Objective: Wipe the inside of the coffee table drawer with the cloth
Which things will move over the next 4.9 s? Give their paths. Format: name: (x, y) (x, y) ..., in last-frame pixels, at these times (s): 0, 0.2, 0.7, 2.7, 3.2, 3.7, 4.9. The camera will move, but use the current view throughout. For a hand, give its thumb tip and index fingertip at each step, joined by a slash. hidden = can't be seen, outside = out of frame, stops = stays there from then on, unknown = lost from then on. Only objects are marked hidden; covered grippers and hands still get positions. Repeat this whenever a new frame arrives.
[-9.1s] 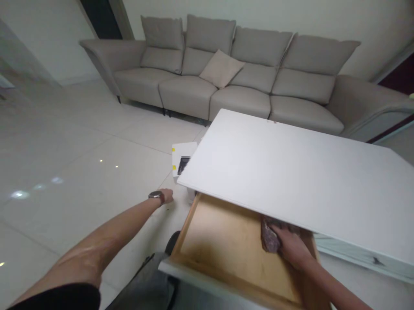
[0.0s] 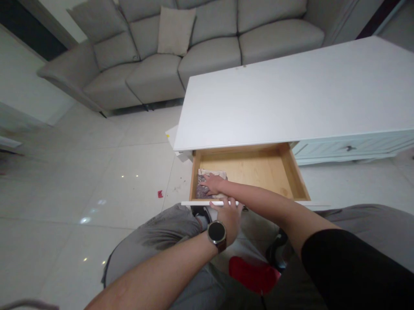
brown and beige patterned cloth: (208, 183) (215, 180) (263, 165) (228, 164) (249, 173) (272, 184) (223, 165)
left hand: (237, 219)/(239, 203) (237, 219)/(240, 201) (237, 220)/(240, 201) (231, 206)/(234, 207) (231, 206)/(235, 206) (230, 207)/(233, 207) (232, 207)/(232, 208)
right hand: (206, 197)/(200, 186) (212, 191)/(206, 179) (256, 173)/(253, 160) (221, 169)/(221, 162) unknown

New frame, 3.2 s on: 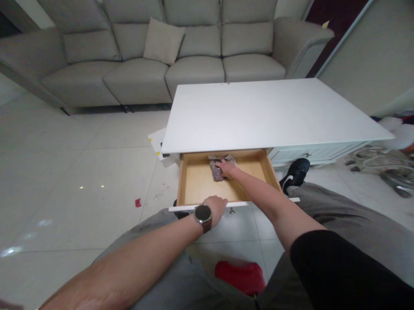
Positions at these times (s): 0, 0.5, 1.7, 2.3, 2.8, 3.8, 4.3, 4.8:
brown and beige patterned cloth: (234, 176) (254, 185) (210, 168) (246, 165) (227, 173) (178, 193) (209, 195) (266, 185)
left hand: (220, 205)/(223, 205) (219, 206)/(221, 207) (221, 206)/(221, 208) (219, 206)/(222, 206) (218, 207)/(222, 208) (218, 208)/(221, 208) (227, 211)/(242, 202) (225, 213)/(241, 201)

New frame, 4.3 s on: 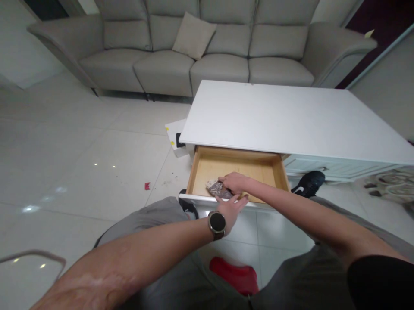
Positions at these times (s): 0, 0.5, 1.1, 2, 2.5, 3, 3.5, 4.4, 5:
brown and beige patterned cloth: (219, 189) (277, 190) (273, 164) (246, 174) (232, 175) (225, 181) (227, 180) (239, 169) (196, 159)
left hand: (234, 208)/(249, 202) (231, 210)/(249, 201) (232, 209)/(249, 201) (230, 209)/(250, 201) (231, 210)/(250, 201) (228, 214)/(248, 200) (239, 215)/(247, 199) (242, 182)/(244, 165) (199, 166)/(207, 157)
right hand: (229, 191)/(227, 192) (277, 196)/(279, 196) (266, 173)/(262, 173) (259, 186)/(252, 175) (237, 188)/(231, 173) (242, 188)/(234, 180) (266, 199)/(264, 201) (265, 210)/(257, 205) (265, 210)/(257, 205)

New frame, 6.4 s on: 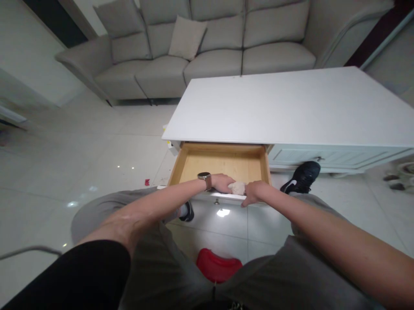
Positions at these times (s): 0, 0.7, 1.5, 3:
brown and beige patterned cloth: (236, 187) (198, 180) (198, 173) (215, 172)
left hand: (232, 194)/(235, 191) (190, 180)/(194, 178) (190, 171)/(195, 169) (213, 174)/(218, 173)

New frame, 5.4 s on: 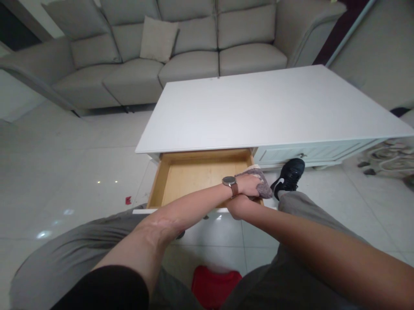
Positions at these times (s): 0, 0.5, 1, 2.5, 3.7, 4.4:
brown and beige patterned cloth: (257, 181) (230, 161) (189, 169) (230, 183) (185, 168) (236, 168)
left hand: (259, 193)/(260, 189) (234, 168)/(236, 166) (197, 178)/(196, 164) (230, 193)/(236, 188) (195, 178)/(195, 164) (247, 181)/(248, 164)

